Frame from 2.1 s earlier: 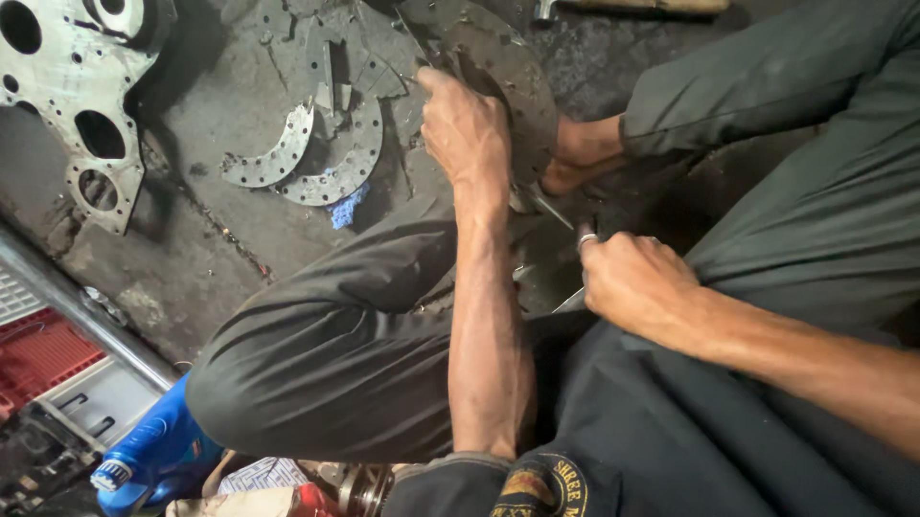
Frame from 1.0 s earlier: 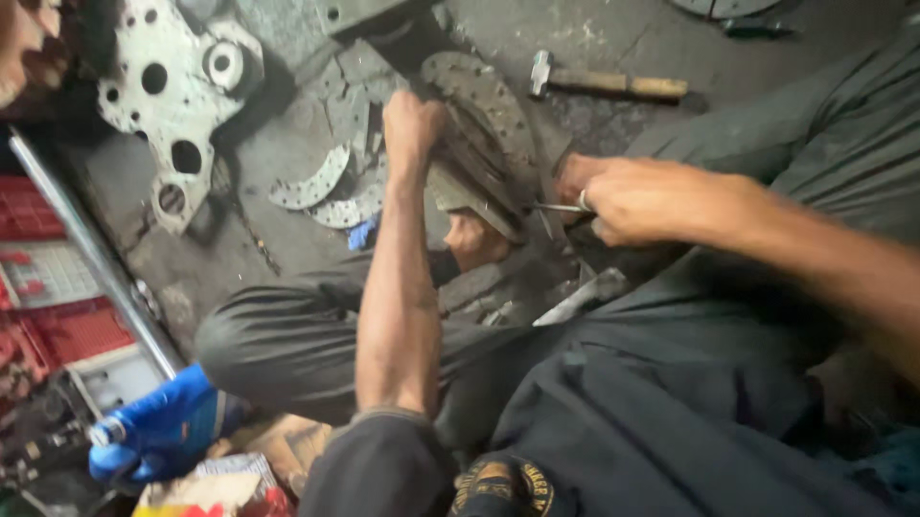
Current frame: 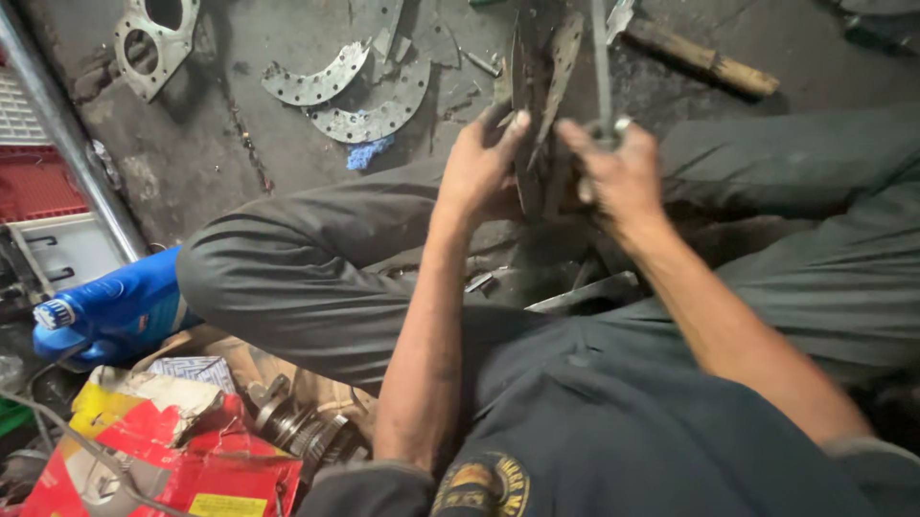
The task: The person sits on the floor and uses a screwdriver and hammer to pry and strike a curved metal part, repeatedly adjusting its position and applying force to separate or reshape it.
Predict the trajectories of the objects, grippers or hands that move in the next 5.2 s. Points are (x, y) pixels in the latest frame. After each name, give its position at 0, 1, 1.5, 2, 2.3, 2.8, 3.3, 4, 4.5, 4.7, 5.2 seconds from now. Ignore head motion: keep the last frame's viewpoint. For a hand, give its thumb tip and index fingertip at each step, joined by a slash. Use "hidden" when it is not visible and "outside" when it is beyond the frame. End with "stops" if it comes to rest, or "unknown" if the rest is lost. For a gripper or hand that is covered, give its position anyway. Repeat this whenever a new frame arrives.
dark clutch disc with spring hub: (529, 108) (514, 103) (544, 97) (542, 96) (542, 91) (548, 92) (547, 98) (551, 101) (540, 117) stops
long flat screwdriver: (604, 79) (534, 147) (565, 144) (554, 156) (571, 140) (572, 152) (569, 153) (580, 162) (676, 159) (673, 163) (704, 190)
long brownish curved clutch lining: (561, 72) (561, 82) (576, 89) (584, 105) (583, 103) (581, 103) (583, 108) (599, 107) (657, 118) (655, 124) (687, 156)
left hand: (526, 117)/(521, 100) (489, 101)/(479, 92) (521, 59)/(491, 72) (503, 62)/(480, 69) (509, 60)/(485, 60) (511, 60)/(484, 61) (507, 63)/(474, 70) (507, 55)/(478, 61) (486, 60)/(453, 59) stops
right hand: (564, 128)/(585, 140) (536, 118)/(536, 120) (575, 97)/(559, 112) (560, 124)/(553, 120) (616, 89)/(560, 111) (582, 113)/(560, 105) (580, 103)/(568, 121) (602, 120)/(586, 137) (664, 114)/(656, 134) (660, 122)/(654, 143) (686, 146)/(677, 172)

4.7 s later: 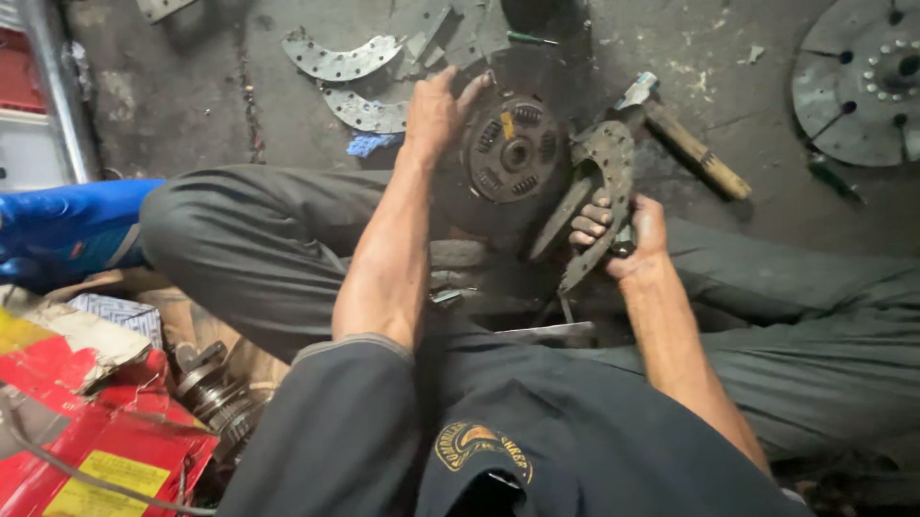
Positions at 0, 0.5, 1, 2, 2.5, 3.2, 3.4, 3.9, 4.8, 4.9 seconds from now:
dark clutch disc with spring hub: (517, 151) (519, 151) (513, 136) (525, 207) (551, 172) (545, 157) (543, 160) (550, 157) (531, 136) (532, 127)
long flat screwdriver: (624, 233) (642, 263) (752, 208) (789, 127) (699, 207) (698, 205) (700, 193) (716, 180) (685, 4) (685, 4)
small green-handled screwdriver: (530, 39) (530, 39) (530, 39) (530, 39) (530, 39) (530, 39) hidden hidden (508, 24) (511, 27)
long brownish curved clutch lining: (615, 194) (633, 230) (715, 255) (430, 86) stops
short grey curved clutch lining: hidden hidden hidden hidden hidden (563, 129) (564, 131) (572, 131) (553, 107) (552, 100)
left hand: (486, 81)/(454, 68) (490, 81)/(459, 70) (483, 79)/(455, 72) (527, 124)/(519, 116) (528, 131)/(541, 136) (545, 171)/(551, 153) (549, 174)/(554, 154) (553, 176)/(557, 152) (539, 173)/(530, 126) (537, 172)/(528, 125)
right hand: (624, 193)/(614, 210) (638, 221)/(625, 241) (752, 221)/(722, 233) (763, 158)/(721, 160) (695, 257)/(705, 212) (735, 243)/(748, 222) (752, 224)/(766, 196) (771, 196)/(792, 174) (531, 49)/(542, 35) (542, 53)/(546, 38)

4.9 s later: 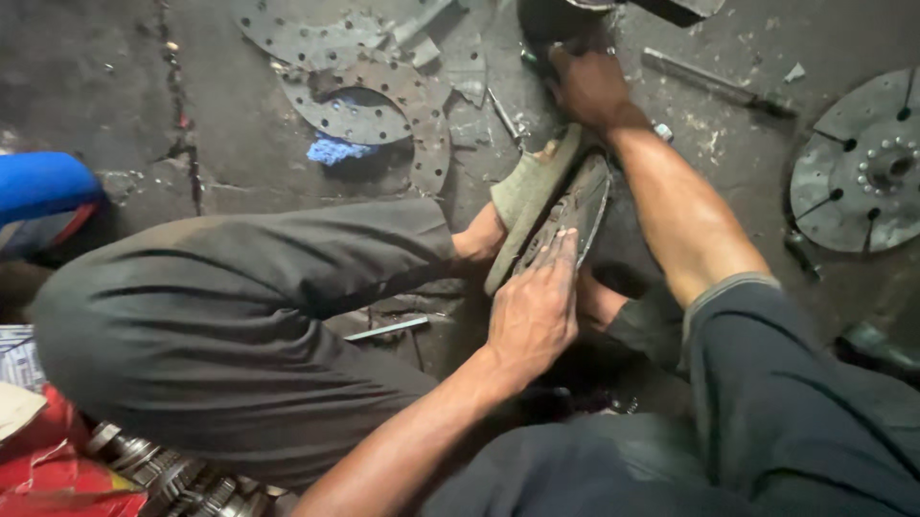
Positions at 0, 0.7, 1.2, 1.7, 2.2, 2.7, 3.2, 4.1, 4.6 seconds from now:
dark clutch disc with spring hub: (569, 233) (556, 242) (549, 246) (547, 239) (552, 243) (574, 237) (587, 229) (585, 224) (587, 219)
small green-handled screwdriver: (533, 60) (603, 110) (663, 212) (627, 212) (620, 227) (637, 230) (653, 225) (654, 155) (646, 157)
short grey curved clutch lining: (598, 208) (587, 222) (587, 224) (592, 218) (596, 233) (608, 228) (618, 221) stops
left hand: (567, 286)/(566, 231) (577, 272)/(558, 221) (582, 269)/(570, 206) (583, 265)/(569, 201) (599, 277)/(575, 207) (608, 266)/(580, 210) (610, 261)/(588, 211) stops
right hand: (551, 84)/(558, 67) (606, 120)/(609, 87) (645, 215)/(642, 206) (630, 220)/(639, 198) (621, 238)/(628, 212) (635, 244)/(643, 210) (639, 242)/(648, 216) (646, 164)/(650, 129) (642, 166)/(647, 124)

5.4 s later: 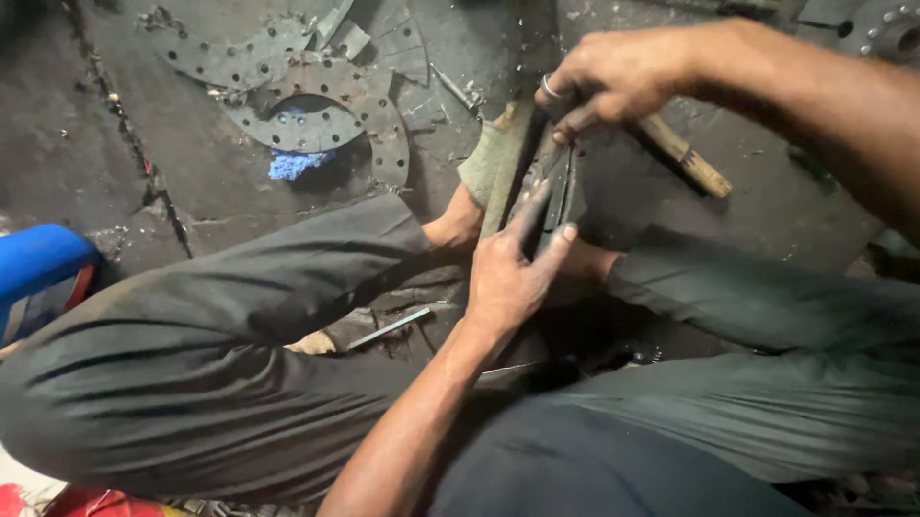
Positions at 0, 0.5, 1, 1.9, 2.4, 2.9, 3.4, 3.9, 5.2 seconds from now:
dark clutch disc with spring hub: (543, 208) (539, 204) (544, 196) (525, 200) (533, 196) (532, 207) (547, 200) (564, 202) (532, 248)
small green-handled screwdriver: (566, 132) (584, 125) (605, 117) (567, 170) hidden hidden hidden (663, 221) (555, 198)
short grey curved clutch lining: (571, 194) (561, 193) (580, 190) (551, 205) (561, 197) (566, 173) (570, 150) (559, 146) (473, 131)
left hand: (567, 234)/(543, 187) (568, 233)/(544, 200) (568, 224)/(546, 182) (562, 222)/(538, 180) (566, 222)/(538, 175) (564, 227)/(548, 198) (561, 229)/(547, 190) (565, 232)/(551, 185) (517, 180)/(504, 163)
right hand: (562, 143)/(544, 121) (558, 153)/(541, 148) (594, 134)/(596, 100) (580, 182)/(577, 154) (574, 197)/(562, 166) (553, 196)/(512, 168) (591, 217)/(529, 188) (627, 228)/(619, 177) (546, 207)/(544, 186)

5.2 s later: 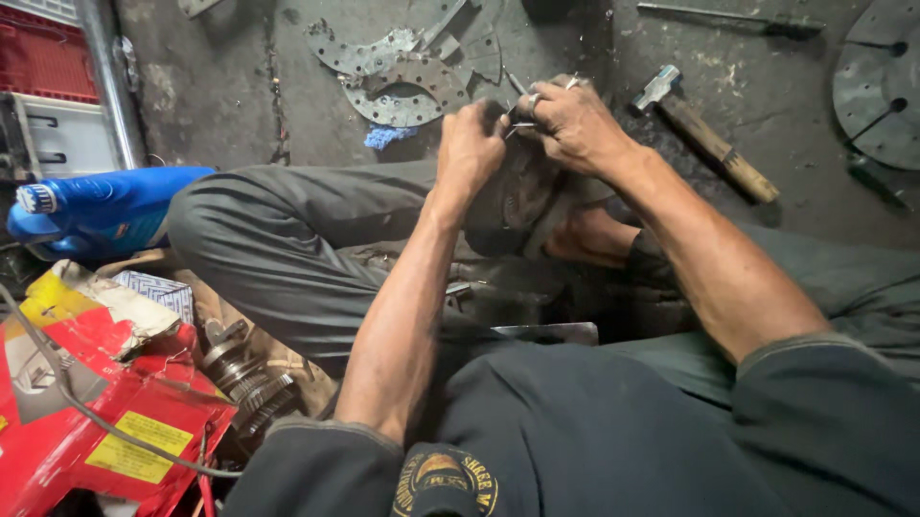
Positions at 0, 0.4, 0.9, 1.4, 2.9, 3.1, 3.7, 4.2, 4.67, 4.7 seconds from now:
dark clutch disc with spring hub: (517, 180) (522, 154) (536, 152) (527, 187) (517, 164) (534, 161) (516, 150) (526, 161) stops
small green-handled screwdriver: (529, 125) (547, 195) (530, 189) (540, 212) outside (705, 13) (560, 149) (556, 138) (557, 185) (557, 187)
short grey curved clutch lining: (512, 126) (507, 186) (522, 175) (513, 194) (408, 64) (408, 64) (408, 64) (408, 64) hidden hidden
left hand: (504, 113)/(497, 102) (482, 113)/(485, 93) (515, 120)/(501, 111) (534, 144)/(530, 124) (509, 123)/(504, 112) (542, 92)/(534, 80) (515, 179)/(502, 135) (538, 199)/(527, 160) (528, 185)/(537, 177) (528, 185)/(537, 177)
right hand: (522, 132)/(520, 113) (554, 206)/(534, 185) (549, 191)/(535, 174) (556, 227)/(546, 205) outside (660, 5)/outside (548, 154)/(548, 130) (552, 144)/(553, 123) (558, 190)/(572, 174) (558, 193)/(574, 176)

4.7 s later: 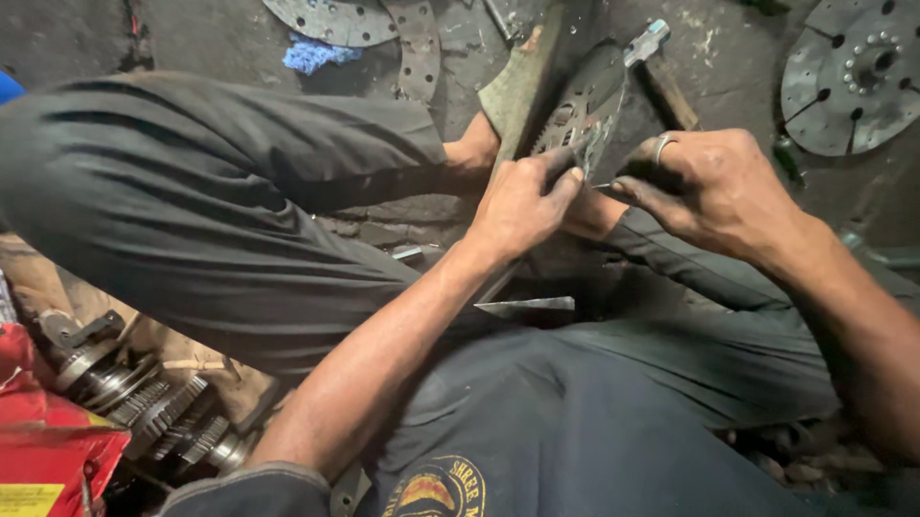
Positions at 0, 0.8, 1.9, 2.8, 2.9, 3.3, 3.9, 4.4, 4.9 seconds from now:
small green-handled screwdriver: (624, 184) (612, 152) hidden hidden hidden (630, 153) (627, 155) (625, 150) (616, 145)
left hand: (576, 174)/(577, 162) (594, 208)/(598, 132) (584, 218)/(574, 150) (579, 214)/(579, 150) (583, 211)/(581, 143) (580, 213)/(577, 149) (579, 214)/(577, 153) (577, 218)/(574, 159) (593, 230)/(565, 130)
right hand: (624, 191)/(650, 174) (642, 167)/(641, 152) (626, 174)/(594, 149) (663, 176)/(625, 162) (671, 178)/(619, 156) (667, 164)/(649, 147) (661, 160)/(649, 147) (667, 166)/(650, 142) (668, 164)/(626, 125)

